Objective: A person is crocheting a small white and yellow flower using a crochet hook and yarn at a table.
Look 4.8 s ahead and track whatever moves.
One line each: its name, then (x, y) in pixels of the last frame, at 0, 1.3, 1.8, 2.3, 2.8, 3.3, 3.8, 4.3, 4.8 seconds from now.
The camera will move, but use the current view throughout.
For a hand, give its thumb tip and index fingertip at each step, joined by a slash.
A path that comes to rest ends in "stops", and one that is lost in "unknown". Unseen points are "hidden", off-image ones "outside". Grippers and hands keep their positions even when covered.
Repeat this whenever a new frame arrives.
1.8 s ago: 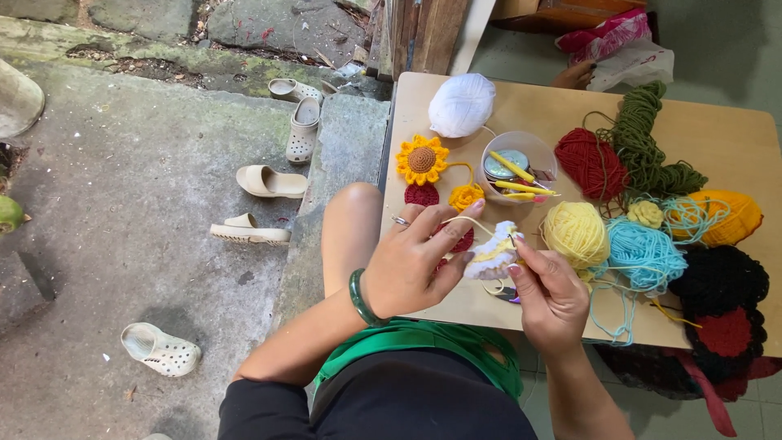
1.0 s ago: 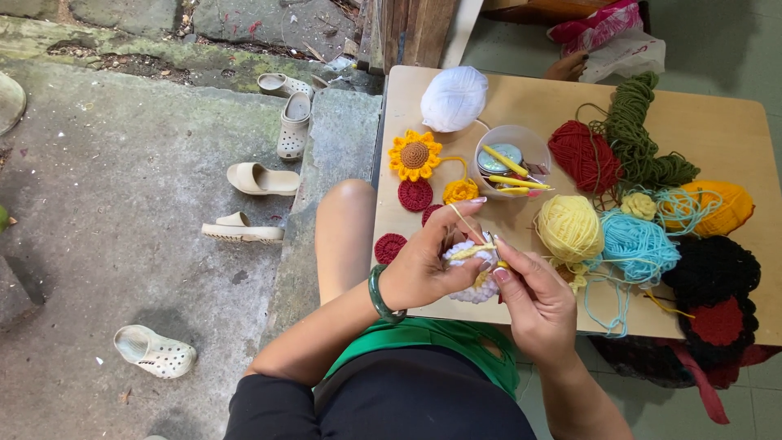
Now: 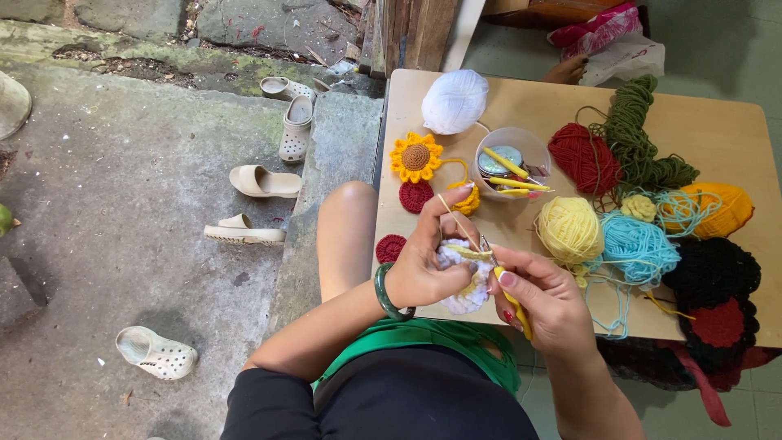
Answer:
white and yellow crochet flower: (463, 276) (452, 292) (456, 283) (470, 263) (468, 268) (459, 285) (453, 283) (448, 280) (447, 279)
left hand: (474, 265)/(465, 188) (463, 289)/(486, 215) (467, 282)/(489, 215) (482, 269)/(481, 233) (484, 274)/(460, 203) (470, 278)/(473, 193) (467, 288)/(494, 209) (458, 279)/(490, 203) (456, 271)/(489, 205)
right hand: (507, 279)/(496, 250) (528, 298)/(493, 275) (524, 294)/(492, 270) (501, 284)/(493, 251) (495, 286)/(492, 266) (509, 291)/(495, 266) (511, 301)/(488, 271) stops

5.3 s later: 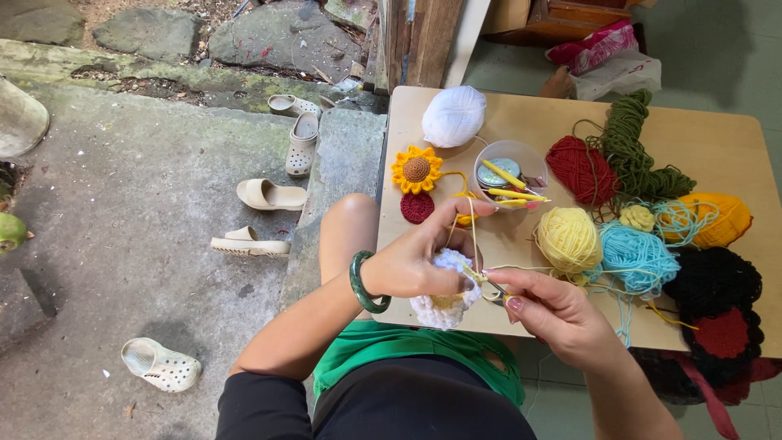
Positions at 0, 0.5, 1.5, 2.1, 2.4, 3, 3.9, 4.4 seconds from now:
white and yellow crochet flower: (445, 290) (442, 295) (434, 305) (431, 304) (430, 302) (452, 287) stops
left hand: (463, 287)/(492, 215) (458, 294)/(502, 213) (450, 303)/(512, 235) (448, 302)/(512, 243) (458, 305)/(512, 246) (472, 284)/(502, 200) (482, 279)/(475, 180) (472, 283)/(473, 176)
right hand: (511, 305)/(491, 278) (511, 306)/(503, 286) (509, 313)/(498, 297) (509, 315)/(496, 300) (507, 315)/(497, 300) (500, 302)/(488, 274) (504, 299)/(495, 271) (499, 297)/(493, 269)

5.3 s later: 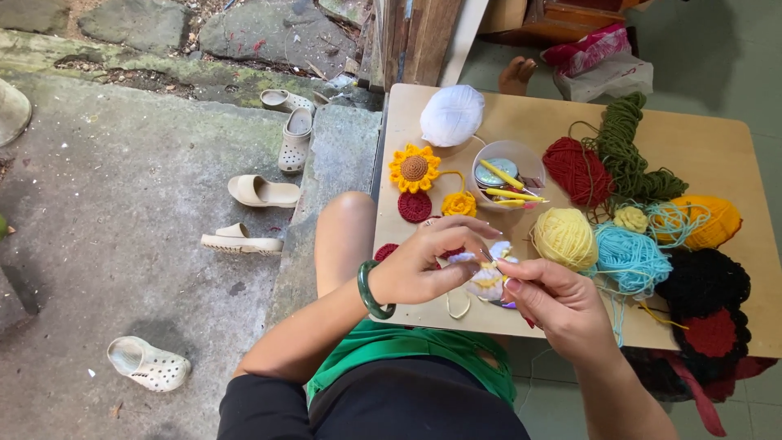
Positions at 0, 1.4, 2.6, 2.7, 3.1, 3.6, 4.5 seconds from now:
white and yellow crochet flower: (489, 271) (483, 265) (466, 274) (466, 276) (466, 282) stops
left hand: (469, 268)/(483, 263) (491, 262)/(499, 230) (486, 271)/(486, 204) (487, 273)/(488, 206) (486, 278)/(490, 211) (480, 275)/(484, 206) (478, 276)/(485, 213)
right hand: (512, 286)/(498, 268) (518, 276)/(511, 254) (506, 295)/(502, 261) (507, 294)/(503, 260) (509, 297)/(499, 271) (505, 299)/(498, 273) (505, 299)/(497, 278)

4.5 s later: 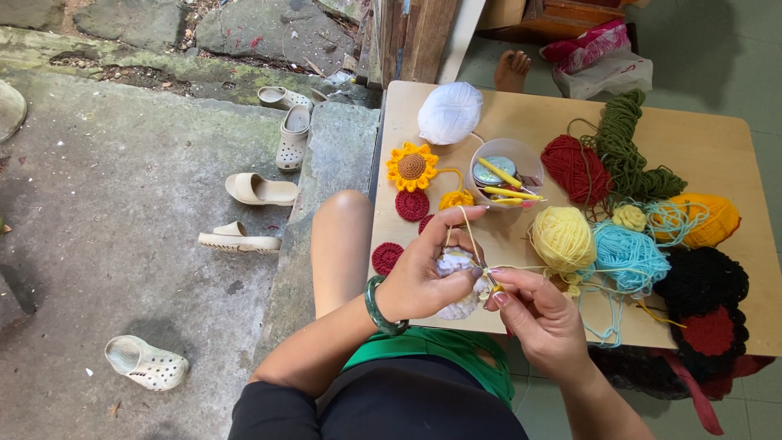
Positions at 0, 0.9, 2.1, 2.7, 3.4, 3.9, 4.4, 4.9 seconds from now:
yellow-handled crochet hook: (497, 288) (498, 287) (503, 292) (503, 294) (501, 295) (502, 300) stops
left hand: (474, 277)/(481, 213) (473, 273)/(475, 215) (468, 279)/(470, 214) (465, 286)/(472, 215) (467, 286)/(475, 216) (460, 287)/(479, 226) (466, 283)/(482, 245) (469, 295)/(478, 216)
right hand: (501, 300)/(494, 278) (504, 294)/(491, 272) (501, 305)/(493, 280) (500, 308)/(493, 280) (502, 307)/(492, 281) (503, 313)/(489, 287) stops

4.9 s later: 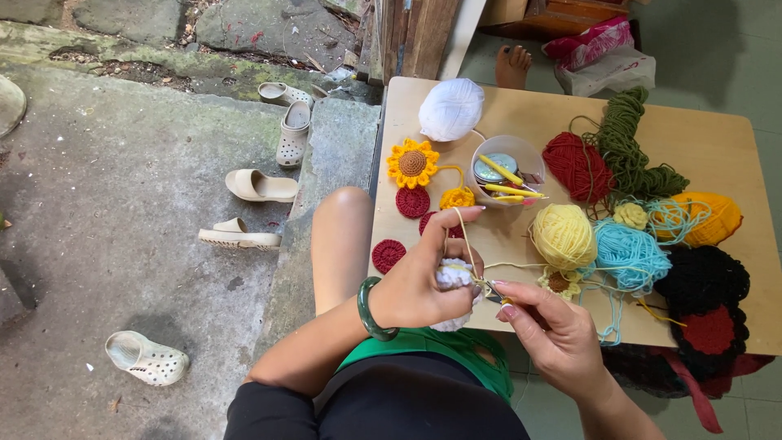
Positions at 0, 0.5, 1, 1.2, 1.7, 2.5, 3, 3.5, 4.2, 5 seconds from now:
left hand: (470, 294)/(479, 215) (478, 290)/(481, 212) (477, 283)/(481, 212) (475, 283)/(479, 212) (476, 283)/(482, 213) (472, 284)/(477, 213) (473, 287)/(471, 201) (472, 284)/(465, 193) (472, 284)/(473, 202) (475, 273)/(445, 183)
right hand: (509, 312)/(498, 290) (502, 308)/(492, 279) (505, 306)/(494, 279) (506, 306)/(495, 279) (505, 301)/(498, 273) (512, 303)/(496, 275) (509, 308)/(499, 276) (510, 302)/(504, 268) (514, 309)/(507, 288) (501, 309)/(493, 272)

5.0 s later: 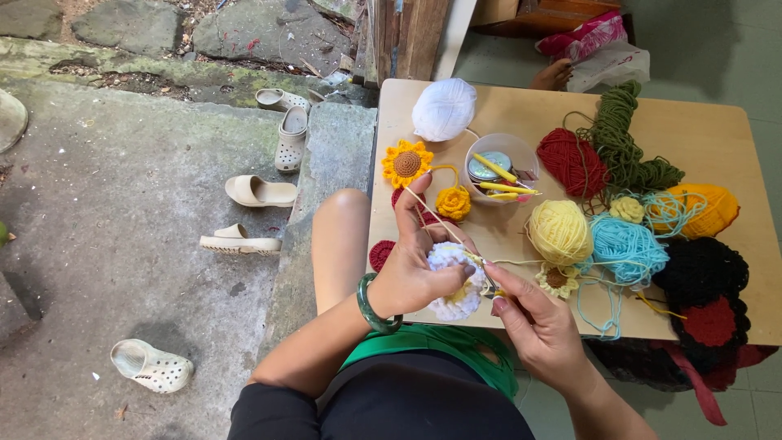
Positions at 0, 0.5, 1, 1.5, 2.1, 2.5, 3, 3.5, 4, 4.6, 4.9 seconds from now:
yellow-handled crochet hook: (500, 291) (498, 291) (497, 290) (494, 292) (509, 280) (500, 273) (526, 269) (515, 276) (504, 278) (491, 296) (487, 292)
left hand: (468, 270)/(435, 181) (468, 273)/(428, 183) (470, 278)/(428, 198) (473, 286)/(446, 241) (447, 251)/(404, 186) (443, 235)/(398, 181) (462, 273)/(420, 191) (471, 285)/(475, 264) (448, 276)/(419, 189) (451, 280)/(425, 225) (457, 285)/(435, 279)
right hand: (496, 305)/(487, 269) (496, 303)/(486, 270) (494, 303)/(486, 266) (492, 303)/(487, 252) (477, 284)/(474, 257) (473, 275)/(472, 253) (502, 266)/(494, 247) (490, 264)/(485, 255) (505, 280)/(484, 240) (486, 307)/(473, 266) (486, 300)/(472, 257)

